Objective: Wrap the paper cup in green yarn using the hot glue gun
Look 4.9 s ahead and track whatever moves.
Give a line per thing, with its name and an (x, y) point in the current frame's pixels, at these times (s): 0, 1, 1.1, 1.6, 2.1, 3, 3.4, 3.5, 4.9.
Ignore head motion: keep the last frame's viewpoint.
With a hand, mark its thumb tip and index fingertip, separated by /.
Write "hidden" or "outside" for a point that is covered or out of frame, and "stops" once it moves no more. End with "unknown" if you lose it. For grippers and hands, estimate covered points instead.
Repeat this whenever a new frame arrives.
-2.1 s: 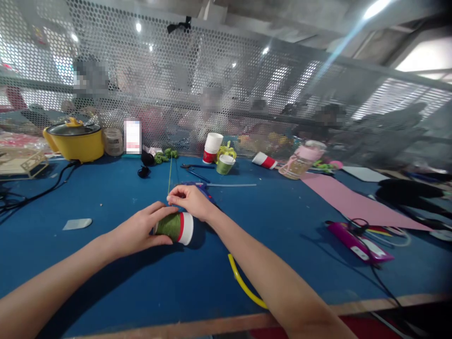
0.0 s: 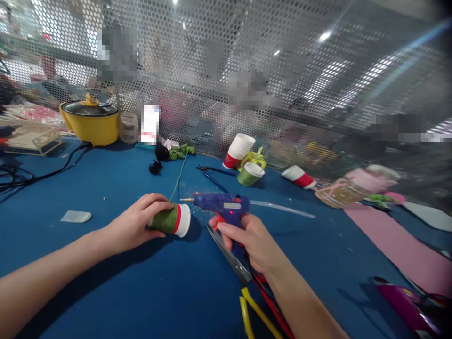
blue hot glue gun: (222, 207) (218, 229) (218, 229) (218, 229) (217, 233) (221, 228) (220, 226) (220, 227) (219, 232)
right hand: (217, 222)/(211, 222) (206, 234)/(214, 243) (207, 234)/(213, 244) (209, 234)/(214, 244) (208, 238)/(206, 239) (212, 232)/(212, 236) (212, 230)/(212, 236) (212, 232)/(212, 236) (209, 237)/(208, 240)

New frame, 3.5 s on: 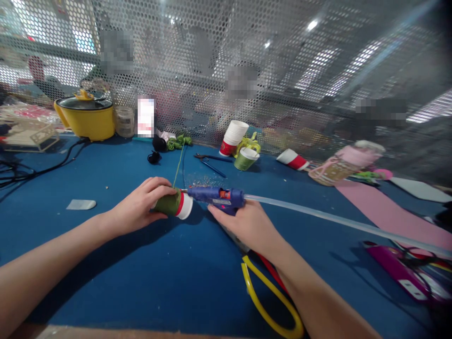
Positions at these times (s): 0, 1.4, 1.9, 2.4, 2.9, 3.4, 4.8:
paper cup partly wrapped in green yarn: (174, 203) (170, 199) (174, 203) (175, 203) (175, 203) (176, 205) (186, 221)
blue hot glue gun: (220, 198) (219, 202) (219, 197) (216, 193) (223, 179) (214, 186) hidden
green yarn strand: (179, 166) (179, 166) (179, 166) (179, 166) (179, 166) (179, 166) (195, 171)
left hand: (166, 210)/(177, 194) (167, 210)/(173, 190) (167, 210)/(176, 193) (167, 210)/(176, 194) (166, 211)/(177, 193) (168, 212)/(179, 196) (180, 237)/(185, 206)
right hand: (213, 206)/(213, 211) (211, 210)/(210, 215) (211, 205)/(214, 211) (208, 202)/(213, 209) (221, 182)/(221, 192) (217, 185)/(219, 193) (190, 178)/(194, 187)

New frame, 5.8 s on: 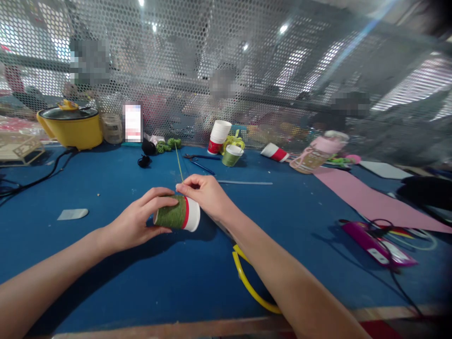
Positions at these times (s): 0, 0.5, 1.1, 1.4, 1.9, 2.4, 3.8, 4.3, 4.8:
paper cup partly wrapped in green yarn: (179, 214) (178, 210) (174, 211) (177, 218) (175, 226) (172, 221) (163, 202) stops
blue hot glue gun: (220, 198) (220, 198) (220, 198) (220, 198) (220, 198) (220, 198) (210, 192) (205, 200) (207, 200)
left hand: (170, 226)/(178, 203) (169, 225)/(176, 203) (173, 222)/(173, 200) (173, 230)/(176, 201) (175, 216)/(178, 205) (171, 209)/(171, 207) (162, 194)/(157, 189) stops
right hand: (175, 186)/(181, 193) (176, 185)/(178, 191) (173, 188)/(175, 193) (170, 192)/(172, 196) (163, 193)/(165, 197) (206, 175)/(212, 180) (202, 204)/(209, 212) (201, 210)/(201, 215) (202, 211)/(202, 213)

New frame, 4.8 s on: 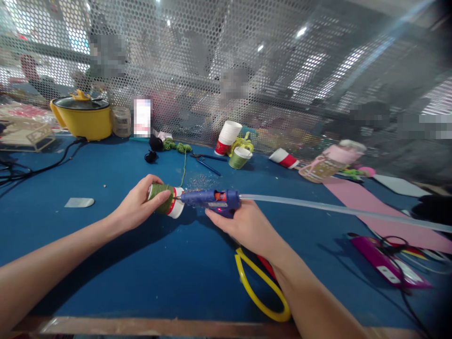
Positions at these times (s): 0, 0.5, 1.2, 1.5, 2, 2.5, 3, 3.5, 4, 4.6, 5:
blue hot glue gun: (215, 201) (220, 196) (219, 197) (217, 199) (215, 203) (211, 208) (216, 201) (219, 197) (221, 192) (224, 182) (223, 185)
left hand: (168, 190)/(163, 188) (170, 198)/(168, 188) (170, 194)/(166, 188) (169, 193)/(165, 189) (169, 191)/(163, 191) (169, 190)/(163, 190) (169, 191)/(164, 190) (171, 197)/(167, 191) (172, 200)/(169, 191) (169, 195)/(166, 186) (170, 199)/(168, 187)
right hand: (209, 211)/(208, 213) (213, 203)/(217, 212) (212, 205)/(214, 213) (210, 208)/(212, 215) (210, 212)/(210, 220) (209, 217)/(209, 225) (210, 211)/(213, 218) (212, 206)/(217, 215) (211, 203)/(220, 213) (220, 184)/(226, 194) (224, 186)/(233, 193)

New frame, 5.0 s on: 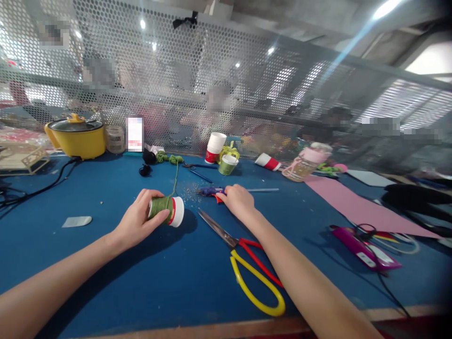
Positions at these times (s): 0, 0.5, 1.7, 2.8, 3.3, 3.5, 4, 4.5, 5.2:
paper cup partly wrapped in green yarn: (167, 210) (171, 217) (175, 226) (177, 224) (178, 223) (178, 222) (179, 222) (169, 207) (176, 218)
blue hot glue gun: (213, 192) (223, 197) stops
green yarn strand: (176, 178) (173, 178) (185, 179) (180, 181) stops
left hand: (166, 209)/(163, 198) (170, 219)/(169, 205) (174, 218)/(172, 213) (175, 232)/(174, 210) (175, 235)/(177, 211) (175, 236)/(177, 211) (176, 236)/(177, 212) (167, 207)/(163, 197) (175, 225)/(175, 205)
right hand: (215, 192)/(223, 199) (163, 190)/(169, 199) (181, 180)/(184, 188) (174, 193)/(179, 202) (175, 196)/(181, 203) (175, 196)/(181, 203) (171, 198)/(181, 204) (181, 181)/(189, 195) (191, 191)/(187, 193)

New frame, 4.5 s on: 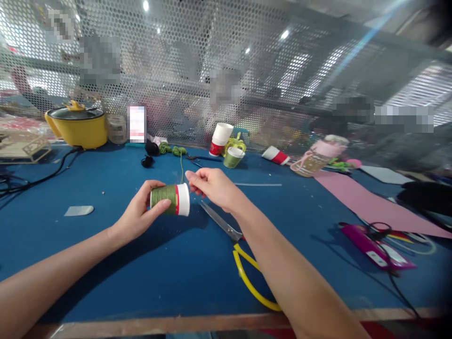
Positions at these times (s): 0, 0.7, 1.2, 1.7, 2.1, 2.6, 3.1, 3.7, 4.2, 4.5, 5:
paper cup partly wrapped in green yarn: (171, 199) (178, 210) (180, 217) (180, 217) (179, 213) (177, 208) (176, 205) stops
blue hot glue gun: (230, 189) (230, 189) (230, 189) (230, 189) (223, 187) (229, 180) (226, 190) (222, 192) (222, 194) (221, 195) (221, 198)
green yarn strand: (182, 169) (182, 169) (176, 177) (177, 173) stops
left hand: (168, 199)/(165, 188) (177, 217)/(177, 197) (177, 225)/(181, 199) (179, 226)/(179, 204) (176, 222)/(179, 201) (174, 218)/(177, 197) (172, 215)/(176, 195) (172, 215)/(175, 194) (171, 213)/(173, 193) stops
right hand: (184, 172)/(192, 187) (194, 183)/(190, 185) (175, 164)/(168, 184) (212, 158)/(209, 168) (227, 198)/(226, 195) (220, 188)/(222, 189) (214, 202)/(218, 210) (213, 204)/(220, 213) (214, 205)/(224, 214) (214, 207)/(222, 215) (213, 209)/(219, 217)

